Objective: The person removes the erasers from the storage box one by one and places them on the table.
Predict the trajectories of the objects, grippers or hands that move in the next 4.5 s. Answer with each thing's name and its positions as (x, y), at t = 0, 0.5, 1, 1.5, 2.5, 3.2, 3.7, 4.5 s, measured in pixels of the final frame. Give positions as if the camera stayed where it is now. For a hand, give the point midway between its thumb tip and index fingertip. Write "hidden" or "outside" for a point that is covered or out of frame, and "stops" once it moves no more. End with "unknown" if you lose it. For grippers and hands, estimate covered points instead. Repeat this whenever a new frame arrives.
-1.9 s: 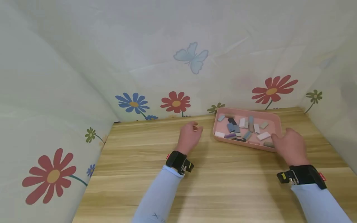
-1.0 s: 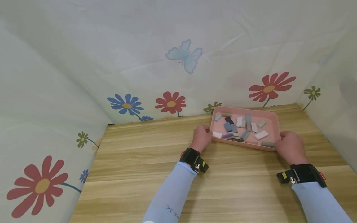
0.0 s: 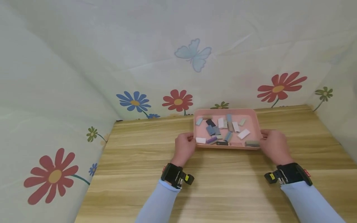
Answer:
pink storage tray: (227, 129) (213, 131) (210, 133) (210, 134) (204, 134) stops
gray-green eraser: (252, 142) (252, 142) (252, 142) (252, 142) (225, 145) (228, 147) (235, 129) (245, 125)
left hand: (197, 135) (185, 139) (183, 142) (182, 137) (183, 135) (183, 135) (181, 135) (178, 136)
right hand: (261, 135) (247, 136) (243, 137) (242, 134) (229, 142) (228, 144) (230, 130) (245, 120)

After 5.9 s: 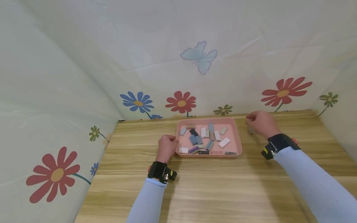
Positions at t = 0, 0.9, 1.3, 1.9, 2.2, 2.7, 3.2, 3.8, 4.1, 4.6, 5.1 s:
wide white eraser: (224, 142) (222, 144) (221, 144) (220, 144) (223, 135) (251, 115) (264, 121) (259, 126) (260, 127) stops
right hand: (246, 120) (222, 143) (221, 144) (219, 144) (223, 135) (250, 116) (262, 123) (259, 126) (259, 128) (258, 125) (230, 117)

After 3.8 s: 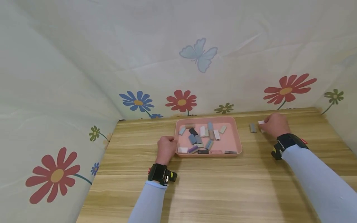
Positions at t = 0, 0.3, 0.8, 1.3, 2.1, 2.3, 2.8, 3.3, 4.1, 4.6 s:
small pale green eraser: (223, 129) (223, 129) (223, 129) (223, 129) hidden hidden hidden (220, 129) (269, 112) (271, 123)
right hand: (261, 125) (261, 127) (261, 124) (231, 116) (222, 127) (223, 127) (223, 130) (222, 128) (268, 113) (270, 120)

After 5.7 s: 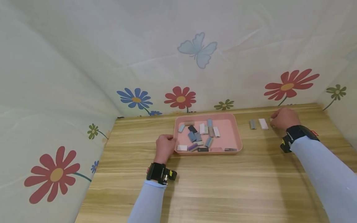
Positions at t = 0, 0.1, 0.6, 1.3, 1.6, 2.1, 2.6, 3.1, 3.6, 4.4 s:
dark gray eraser: (230, 149) (230, 149) (230, 149) (230, 149) (230, 149) (229, 148) (227, 146) (226, 146) (229, 128) (282, 114)
right hand: (271, 120) (271, 119) (272, 119) (233, 124) (226, 142) (226, 145) (227, 144) (226, 145) (228, 130) (279, 113)

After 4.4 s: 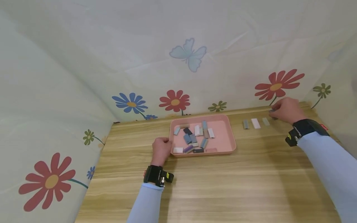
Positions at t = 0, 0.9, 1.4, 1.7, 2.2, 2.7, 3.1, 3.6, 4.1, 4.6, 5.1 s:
dark gray eraser: (273, 113) (273, 119) stops
narrow white eraser: (211, 133) (211, 133) (211, 133) (211, 133) (211, 133) (211, 133) (210, 134) (209, 133) (213, 130) (216, 128) (242, 108)
right hand: (269, 112) (271, 117) (271, 117) (271, 117) (250, 107) (217, 119) (211, 128) (212, 133) (213, 134) (217, 127) (242, 110)

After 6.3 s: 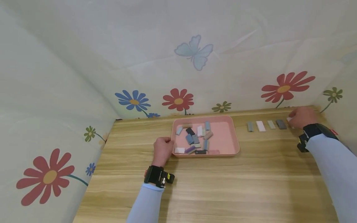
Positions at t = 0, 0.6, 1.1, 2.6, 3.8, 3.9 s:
right hand: (288, 118) (288, 119) (261, 111) (212, 144) stops

